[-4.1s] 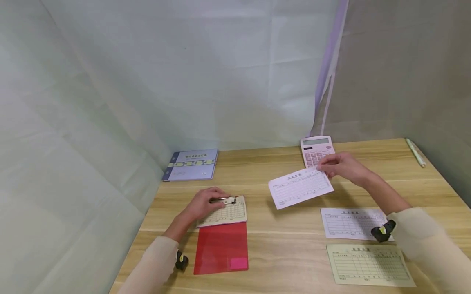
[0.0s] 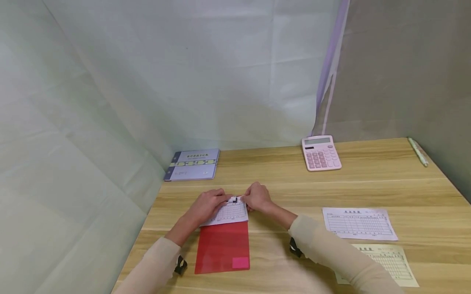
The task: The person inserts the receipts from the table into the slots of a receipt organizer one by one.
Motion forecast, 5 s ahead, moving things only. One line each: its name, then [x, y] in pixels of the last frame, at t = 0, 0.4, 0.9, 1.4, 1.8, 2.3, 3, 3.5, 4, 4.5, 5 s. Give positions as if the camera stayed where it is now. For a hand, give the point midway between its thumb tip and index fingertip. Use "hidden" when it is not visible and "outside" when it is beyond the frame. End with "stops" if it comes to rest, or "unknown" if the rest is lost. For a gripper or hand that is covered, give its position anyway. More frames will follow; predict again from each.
right hand: [235, 201] [236, 195] [235, 205] [234, 205] [245, 196] [299, 194] [376, 204] [374, 208] stops

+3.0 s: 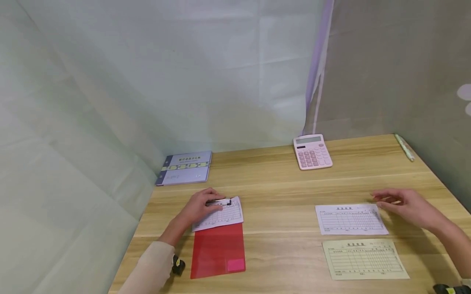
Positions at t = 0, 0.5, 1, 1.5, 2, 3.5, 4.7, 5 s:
white receipt: [351, 220] [351, 219] [351, 219] [351, 219] [351, 219] [317, 204] [220, 229] [219, 223]
right hand: [366, 200] [365, 204] [365, 207] [365, 207] [366, 207] [327, 187] [227, 208] [229, 206]

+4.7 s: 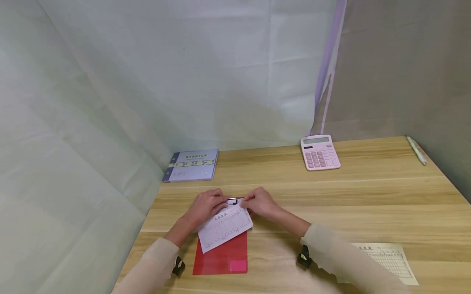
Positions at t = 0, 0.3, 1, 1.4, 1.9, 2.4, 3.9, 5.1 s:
white receipt: [224, 227] [224, 222] [224, 217] [224, 215] stops
right hand: [232, 207] [234, 205] [235, 204] [235, 203] [236, 201] [239, 199] [236, 206] [235, 209]

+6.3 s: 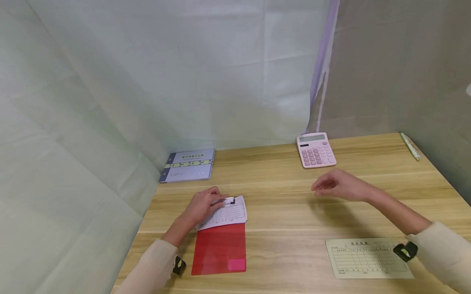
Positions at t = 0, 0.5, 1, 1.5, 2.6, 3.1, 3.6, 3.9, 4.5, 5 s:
yellow receipt: [368, 258] [368, 258] [368, 258] [363, 245] [357, 229] [361, 233] [327, 203] [286, 198] [235, 223] [227, 223]
right hand: [307, 193] [355, 221] [377, 238] [373, 231] [372, 218] [371, 215] [339, 186] [296, 181] [242, 201] [233, 203]

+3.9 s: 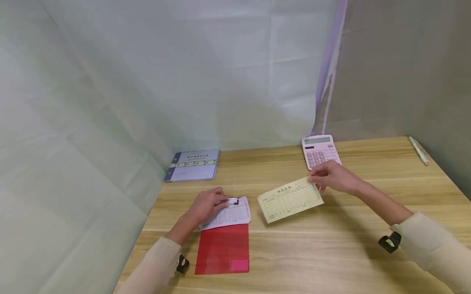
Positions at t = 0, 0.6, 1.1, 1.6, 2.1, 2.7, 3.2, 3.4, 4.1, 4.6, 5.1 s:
yellow receipt: [290, 199] [239, 223] [231, 223] [229, 223] [229, 223] [226, 217] [227, 217] [226, 214] stops
right hand: [301, 183] [246, 201] [237, 204] [237, 204] [236, 203] [237, 203] [236, 204] [236, 203] [236, 204] [238, 200] [236, 209]

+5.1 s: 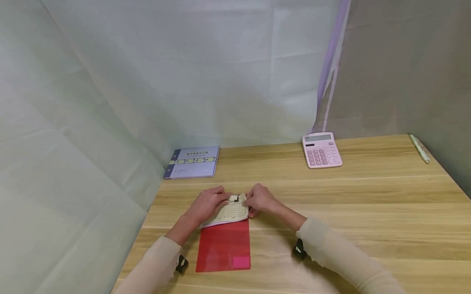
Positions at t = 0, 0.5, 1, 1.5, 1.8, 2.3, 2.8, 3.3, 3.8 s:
right hand: [236, 207] [235, 206] [236, 207] [236, 207] [236, 207] [236, 207] [236, 208] [251, 209] [280, 199]

